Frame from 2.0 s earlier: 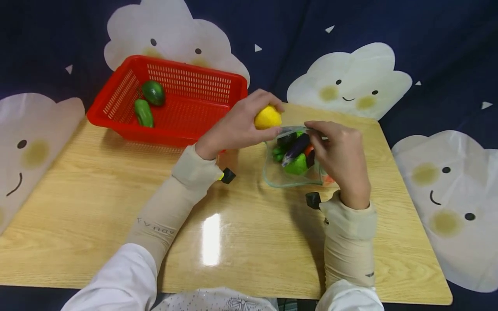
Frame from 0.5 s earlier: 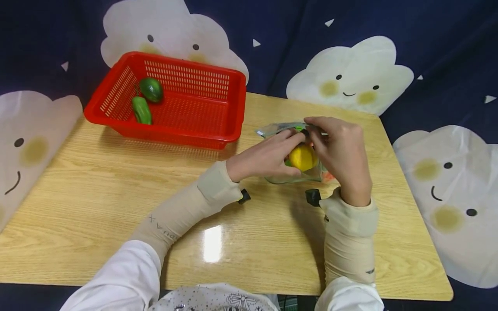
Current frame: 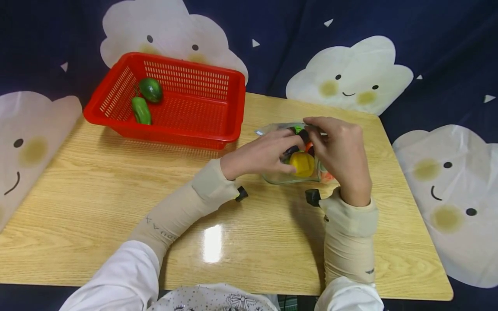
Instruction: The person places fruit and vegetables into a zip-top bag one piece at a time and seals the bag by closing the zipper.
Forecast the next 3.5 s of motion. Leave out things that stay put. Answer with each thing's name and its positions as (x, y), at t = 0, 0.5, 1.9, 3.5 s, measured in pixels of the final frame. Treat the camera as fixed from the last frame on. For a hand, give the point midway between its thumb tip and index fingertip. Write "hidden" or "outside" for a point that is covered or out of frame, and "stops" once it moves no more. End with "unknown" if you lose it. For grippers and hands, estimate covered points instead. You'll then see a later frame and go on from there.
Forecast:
left hand: (301, 160) (302, 161) (285, 164) unknown

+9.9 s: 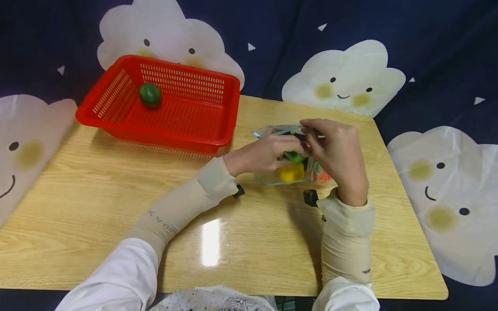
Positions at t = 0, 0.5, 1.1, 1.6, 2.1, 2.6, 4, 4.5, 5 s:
long green pepper: (294, 156) (301, 159) (303, 160) (305, 148) stops
dark green avocado: (150, 95) (150, 95) (150, 95) (150, 95) (150, 95) (150, 95) (150, 95) (159, 104) hidden
left hand: (302, 160) (305, 155) (306, 156) (298, 161) (286, 151) (258, 124) (170, 90) (175, 97) (175, 98)

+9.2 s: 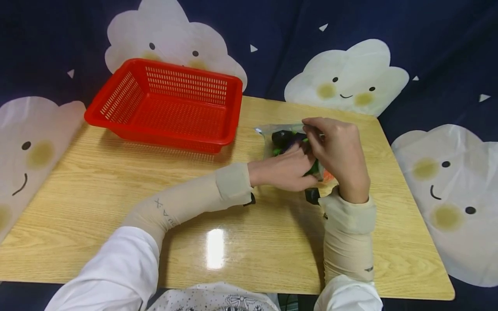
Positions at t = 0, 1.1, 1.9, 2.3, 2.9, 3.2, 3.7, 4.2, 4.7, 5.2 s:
yellow lemon: (288, 172) (288, 172) (288, 172) (288, 172) (288, 172) (288, 172) (294, 170) (300, 165) (298, 163) (298, 160)
long green pepper: hidden hidden (305, 146) (305, 146) (305, 146) (305, 146) (313, 145) (317, 144) (315, 143) (312, 141)
dark green avocado: (313, 167) (305, 164) (304, 165) (304, 165) (304, 165) (304, 165) (315, 163) (324, 162) (323, 159) (325, 158)
clear zip-top bag: (293, 151) (293, 154) (295, 158) (293, 157) (296, 157) (298, 156) (303, 155) (309, 153) (307, 149) (308, 147)
left hand: (322, 168) (313, 168) (294, 156) (266, 133) (273, 140) (273, 137) (277, 130) (279, 122) (280, 117) (280, 111)
right hand: (306, 124) (306, 125) (305, 125) (305, 125) (309, 125) (310, 125) (317, 122) (322, 121) (314, 134) (329, 150)

